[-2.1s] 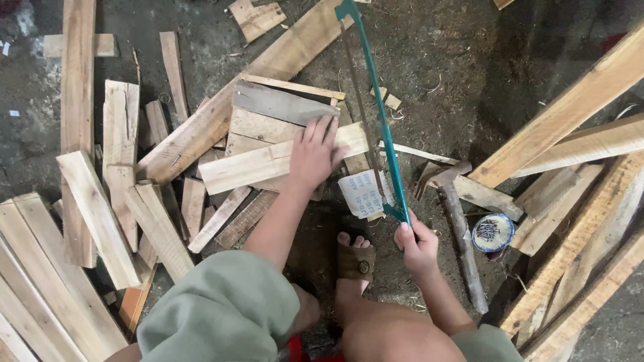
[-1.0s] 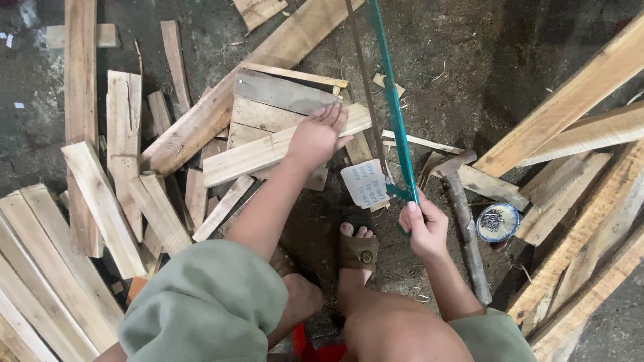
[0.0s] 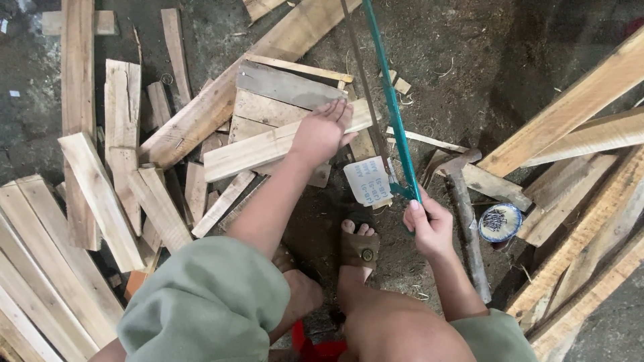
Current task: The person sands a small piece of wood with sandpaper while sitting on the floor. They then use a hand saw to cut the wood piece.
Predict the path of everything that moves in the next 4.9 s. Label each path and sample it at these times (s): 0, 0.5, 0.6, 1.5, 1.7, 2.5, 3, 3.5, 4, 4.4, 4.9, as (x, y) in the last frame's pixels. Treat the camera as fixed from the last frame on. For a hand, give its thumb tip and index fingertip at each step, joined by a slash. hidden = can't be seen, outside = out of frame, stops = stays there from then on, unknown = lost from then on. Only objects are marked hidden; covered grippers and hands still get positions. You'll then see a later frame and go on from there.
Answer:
teal-framed hacksaw: (391, 101) (391, 103) (390, 103) (381, 95) (381, 91) (415, 75) (400, 83) (396, 86) (394, 87) stops
right hand: (416, 204)/(412, 185) (417, 203)/(414, 183) (417, 204)/(414, 183) (410, 201)/(407, 184) (402, 201)/(398, 184) (426, 190)/(422, 170) (415, 182)/(412, 161) stops

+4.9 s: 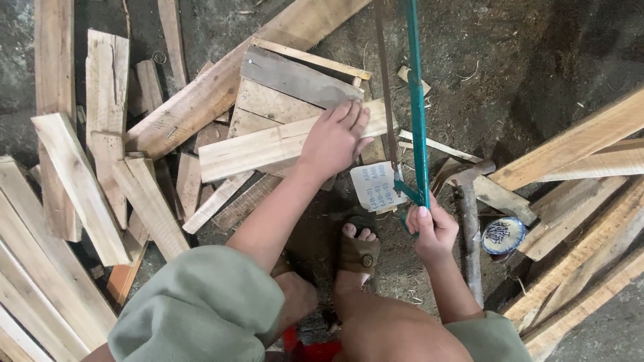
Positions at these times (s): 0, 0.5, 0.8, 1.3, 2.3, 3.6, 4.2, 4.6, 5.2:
left hand: (370, 137)/(368, 108) (369, 138)/(368, 110) (368, 138)/(368, 112) (367, 137)/(368, 113) (343, 126)/(313, 121) (344, 124)/(316, 118) (345, 119)/(316, 119) (344, 119)/(319, 120) (345, 118)/(322, 120)
right hand: (423, 208)/(424, 186) (419, 208)/(418, 187) (414, 207)/(414, 187) (409, 205)/(410, 185) (412, 212)/(402, 200) (416, 204)/(401, 214) (420, 203)/(407, 195) (421, 208)/(414, 191) (419, 208)/(416, 187)

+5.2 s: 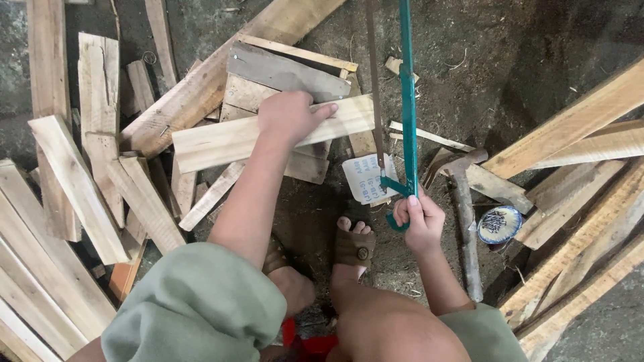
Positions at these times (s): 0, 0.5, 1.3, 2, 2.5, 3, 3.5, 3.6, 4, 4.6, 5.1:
teal-framed hacksaw: (409, 98) (410, 98) (407, 99) (407, 100) (405, 99) (403, 97) (403, 95) (401, 94) (407, 84) stops
right hand: (415, 198)/(411, 178) (416, 198)/(413, 176) (415, 197)/(407, 177) (414, 201)/(411, 181) (413, 200)/(409, 180) (413, 200)/(409, 182) (413, 199)/(411, 181) (413, 199)/(412, 180) (412, 201)/(395, 206) (411, 198)/(400, 213) (411, 197)/(400, 211)

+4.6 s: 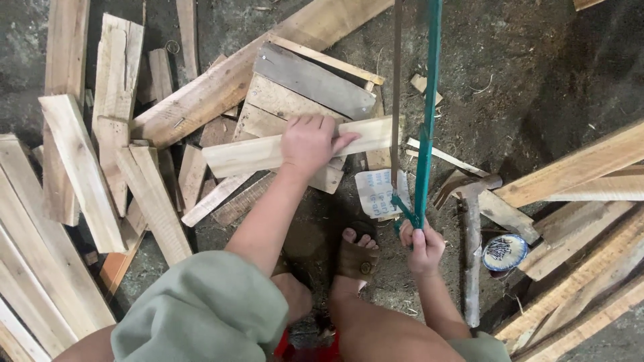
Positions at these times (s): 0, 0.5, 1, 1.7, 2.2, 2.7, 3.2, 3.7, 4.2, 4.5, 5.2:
left hand: (358, 134)/(327, 131) (356, 134)/(328, 132) (357, 134)/(329, 129) (357, 134)/(328, 128) (355, 133)/(327, 128) (356, 132)/(327, 127) (355, 132)/(326, 127) (354, 131)/(326, 126) (355, 130)/(327, 127) (356, 129)/(328, 126) (362, 151)/(328, 125)
right hand: (421, 228)/(407, 242) (420, 227)/(407, 239) (421, 226)/(407, 238) (419, 228)/(405, 235) (423, 230)/(408, 239) (423, 229)/(408, 237) (424, 228)/(409, 238) (426, 226)/(411, 234) (433, 225)/(417, 216) (433, 224)/(426, 205) (429, 217)/(424, 196)

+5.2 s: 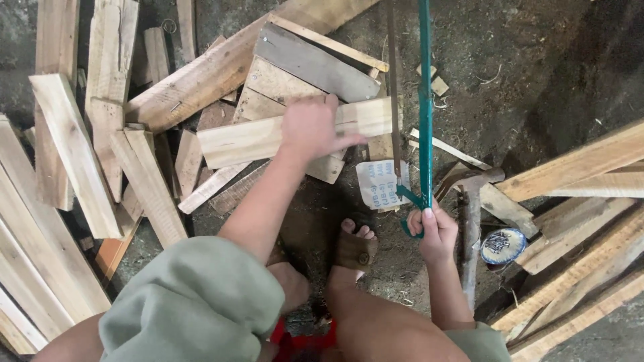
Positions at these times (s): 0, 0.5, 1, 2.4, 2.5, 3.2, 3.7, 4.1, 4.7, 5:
teal-framed hacksaw: (426, 105) (425, 107) (424, 111) (423, 117) (422, 115) (424, 116) (428, 117) (433, 118) (429, 118) (427, 119)
left hand: (362, 141)/(328, 113) (349, 146)/(326, 113) (353, 151)/(322, 116) (347, 145)/(321, 115) stops
right hand: (430, 211)/(425, 190) (433, 208)/(428, 188) (438, 205)/(430, 188) (446, 194)/(437, 178) (445, 196)/(437, 180) (430, 224)/(427, 202) (429, 235)/(426, 213) stops

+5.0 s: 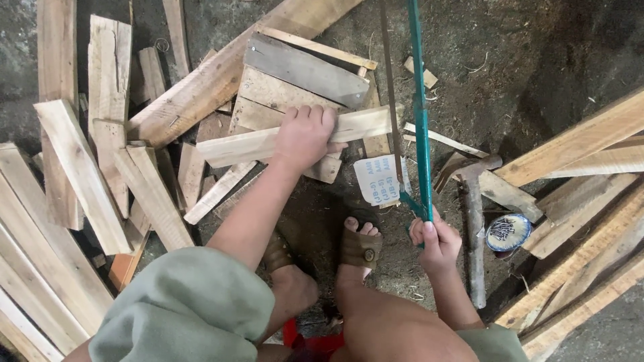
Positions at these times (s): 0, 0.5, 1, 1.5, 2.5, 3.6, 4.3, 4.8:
teal-framed hacksaw: (421, 110) (422, 110) (425, 108) (418, 103) (416, 98) (410, 96) (364, 80) (350, 72)
short pale wooden plank: (297, 136) (297, 135) (294, 137) (291, 134) (287, 132) (281, 139) (271, 144) (267, 144)
left hand: (344, 145)/(324, 115) (339, 147)/(324, 116) (338, 145)/(322, 115) (343, 147)/(320, 114) (345, 145)/(319, 120) (343, 150)/(310, 118) (325, 136)/(285, 109) (327, 92)/(292, 63)
right hand: (431, 223)/(428, 202) (430, 222)/(427, 201) (434, 215)/(430, 195) (438, 193)/(429, 175) (440, 183)/(431, 167) (430, 191)/(411, 189) (400, 183)/(389, 167) (396, 182)/(388, 165)

